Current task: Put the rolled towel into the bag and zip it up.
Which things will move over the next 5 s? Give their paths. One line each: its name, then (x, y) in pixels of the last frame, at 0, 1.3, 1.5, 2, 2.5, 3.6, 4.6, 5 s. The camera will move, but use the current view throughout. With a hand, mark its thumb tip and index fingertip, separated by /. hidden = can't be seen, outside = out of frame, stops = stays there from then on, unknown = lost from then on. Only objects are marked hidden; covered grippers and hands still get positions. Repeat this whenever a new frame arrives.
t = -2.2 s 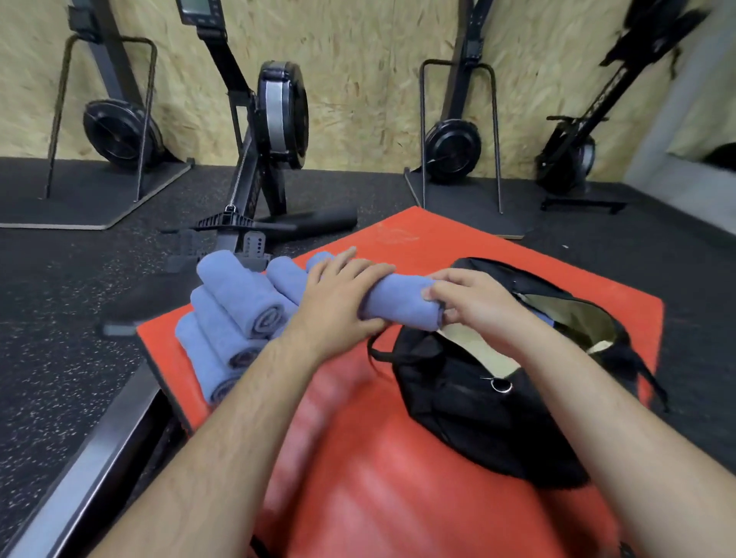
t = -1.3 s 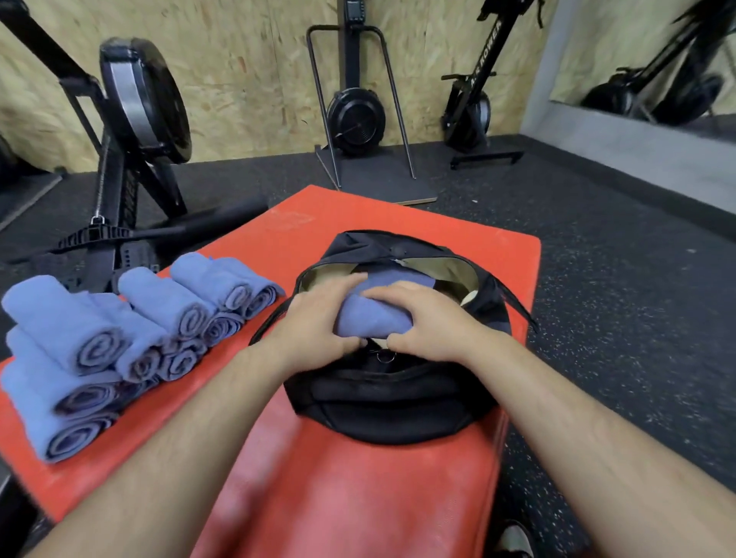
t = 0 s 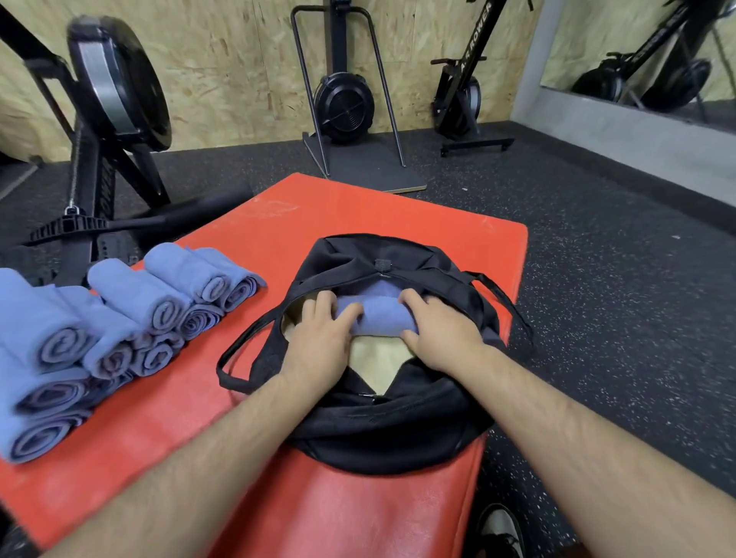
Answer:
rolled blue towel: (379, 316) (376, 300) stops
rolled blue towel: (32, 321) (32, 321) (29, 315) (122, 273) (350, 331) (366, 324) (387, 317) (387, 317)
rolled blue towel: (29, 377) (29, 377) (29, 377) (29, 377) (29, 377) (29, 377) (29, 351) (62, 356)
left hand: (340, 338)/(352, 316) (93, 309)/(100, 307) outside/(34, 328) (101, 291)/(72, 264) (317, 362)/(322, 313) (348, 327)/(347, 295) outside/(9, 369) (6, 406)/(4, 344)
right hand: (406, 330)/(407, 306) (114, 317)/(123, 312) (12, 363)/(47, 335) (78, 358)/(104, 310) (378, 359)/(369, 312) (371, 330)/(378, 289) outside/(49, 378) (23, 391)/(23, 358)

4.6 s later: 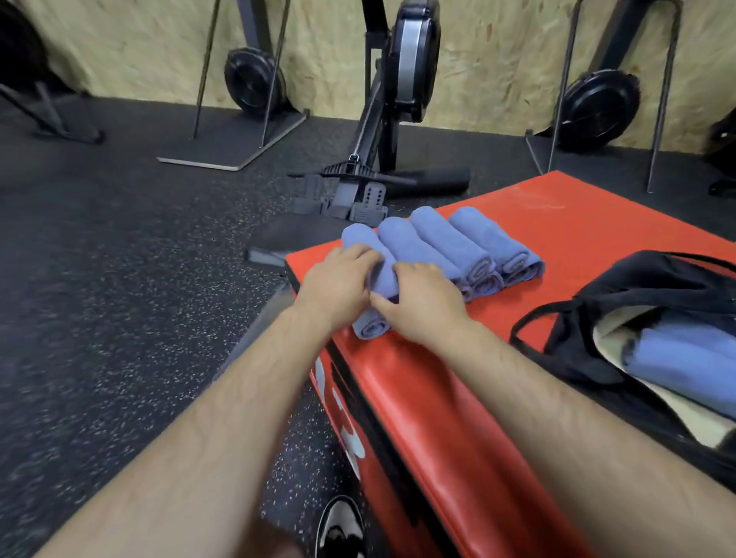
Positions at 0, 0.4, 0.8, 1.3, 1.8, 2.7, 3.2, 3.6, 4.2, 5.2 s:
rolled blue towel: (370, 259) (397, 273) (569, 317) (713, 391) (707, 402) (713, 405) outside stops
rolled blue towel: (416, 251) (416, 251) (416, 251) (416, 251) (416, 251) (416, 251) (416, 251) (416, 251) (404, 257) outside
left hand: (371, 283)/(374, 268) (391, 297)/(396, 250) (556, 351)/(556, 290) (672, 394)/(685, 350) (678, 400)/(676, 366) (724, 408)/(700, 356) (660, 344)/(688, 308) (479, 275)/(475, 265) (416, 294)/(428, 251) (682, 426)/(694, 385)
right hand: (372, 294)/(398, 286) (413, 292)/(413, 266) (645, 356)/(642, 322) outside outside (735, 419)/outside (689, 348)/(702, 303) (500, 291)/(502, 283) (425, 285)/(433, 273) outside

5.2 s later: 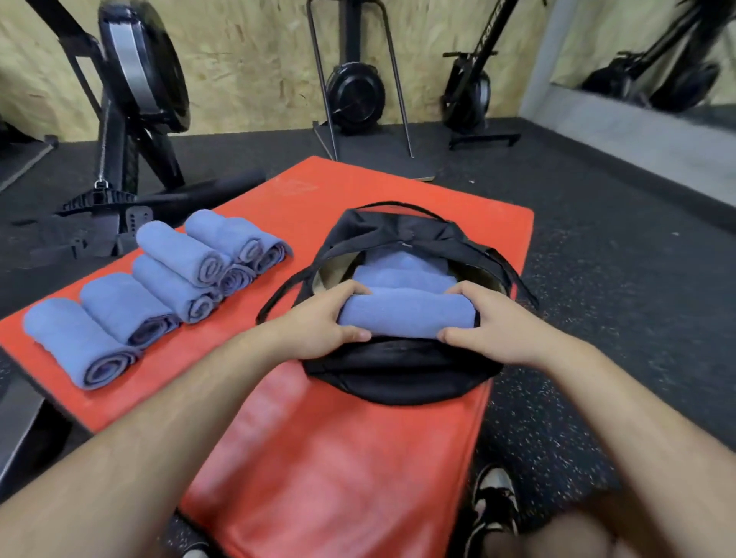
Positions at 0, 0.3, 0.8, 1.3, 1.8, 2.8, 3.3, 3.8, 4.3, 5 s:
rolled blue towel: (182, 253) (182, 253) (182, 253) (182, 253) (182, 253) (182, 253) (195, 247) (323, 261) (413, 332) (405, 344)
left hand: (367, 334)/(369, 301) (374, 340)/(376, 314) (377, 333)/(382, 303) (384, 331)/(384, 311) (397, 322)/(390, 289) (178, 267)/(174, 273) (173, 264)/(166, 253) (296, 297)/(303, 236) (381, 359)/(381, 315) (382, 359)/(385, 327)
right hand: (440, 336)/(442, 308) (441, 341)/(449, 321) (436, 334)/(448, 319) (422, 338)/(434, 319) (411, 325)/(416, 292) (198, 272)/(206, 255) (204, 257)/(214, 250) (335, 285)/(324, 243) (439, 358)/(446, 327) (427, 360)/(442, 343)

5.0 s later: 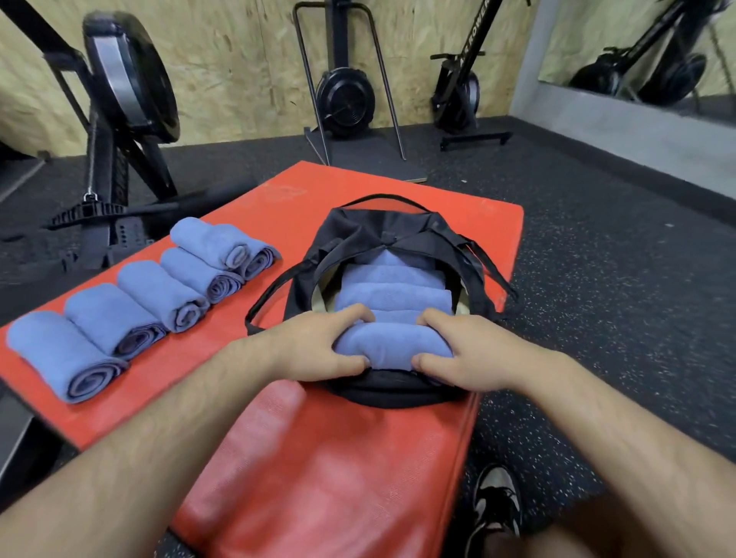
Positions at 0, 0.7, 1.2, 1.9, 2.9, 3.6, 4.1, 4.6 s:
rolled blue towel: (392, 345) (396, 345) (398, 348) (387, 346) (417, 315) stops
rolled blue towel: (210, 243) (210, 243) (210, 243) (210, 243) (210, 243) (210, 243) (210, 243) (184, 232)
left hand: (367, 361)/(370, 329) (372, 358)/(373, 325) (383, 338)/(363, 339) (374, 312)/(369, 291) (312, 212)/(318, 170) (277, 230)/(279, 216) (186, 255)/(181, 246) (185, 234)/(160, 225)
right hand: (413, 360)/(428, 342) (415, 365)/(412, 329) (408, 347)/(419, 335) (395, 308)/(398, 281) (482, 232)/(476, 180) (311, 261)/(305, 226) (227, 264)/(225, 244) (205, 246)/(207, 228)

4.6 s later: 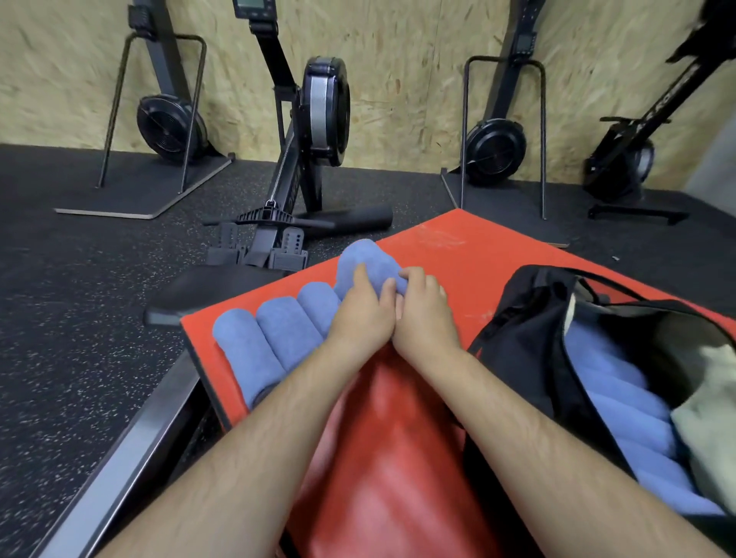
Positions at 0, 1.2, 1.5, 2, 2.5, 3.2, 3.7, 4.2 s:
rolled blue towel: (371, 269) (623, 396) (634, 369) (599, 335) (602, 331) stops
left hand: (391, 281)/(364, 263) (672, 439)/(664, 361) (617, 377)/(620, 349) (579, 338)/(584, 310) (577, 316)/(584, 302) (578, 357)/(586, 333) (425, 323)/(429, 299) (383, 301)/(385, 296)
right hand: (402, 295)/(405, 276) (701, 444)/(670, 403) (702, 408)/(689, 366) (656, 360)/(638, 332) (644, 346)/(629, 332) (615, 362)/(607, 323) (440, 321)/(435, 301) (403, 314)/(420, 298)

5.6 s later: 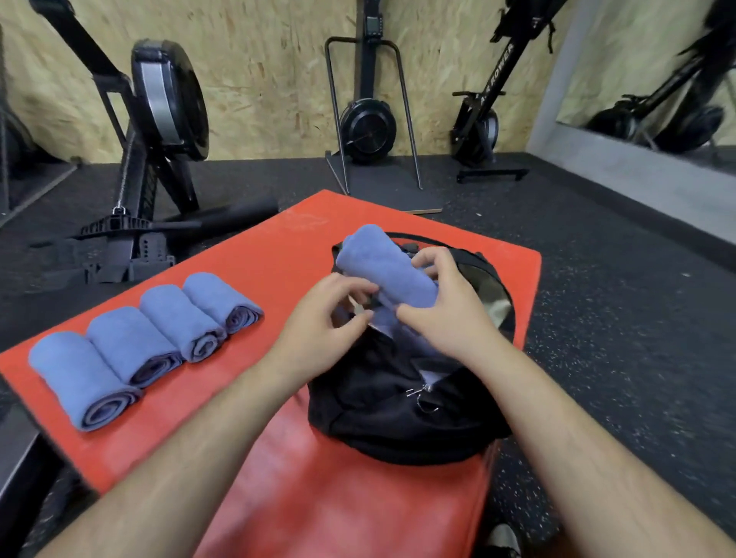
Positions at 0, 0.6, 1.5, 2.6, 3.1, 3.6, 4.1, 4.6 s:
rolled blue towel: (389, 272) (428, 308) (412, 296) stops
rolled blue towel: (222, 301) (222, 301) (222, 301) (228, 293) (257, 286) (380, 299) (418, 319) (407, 315)
left hand: (367, 314)/(372, 285) (411, 325)/(417, 287) (407, 302)/(404, 271) (206, 322)/(204, 318) (225, 326)/(226, 260) (347, 331)/(338, 272) (407, 338)/(407, 299) (402, 340)/(397, 302)
right hand: (401, 311)/(412, 269) (455, 324)/(441, 296) (425, 300)/(424, 272) (217, 315)/(226, 293) (254, 298)/(245, 271) (406, 313)/(400, 278) (457, 335)/(444, 305) (430, 316)/(428, 301)

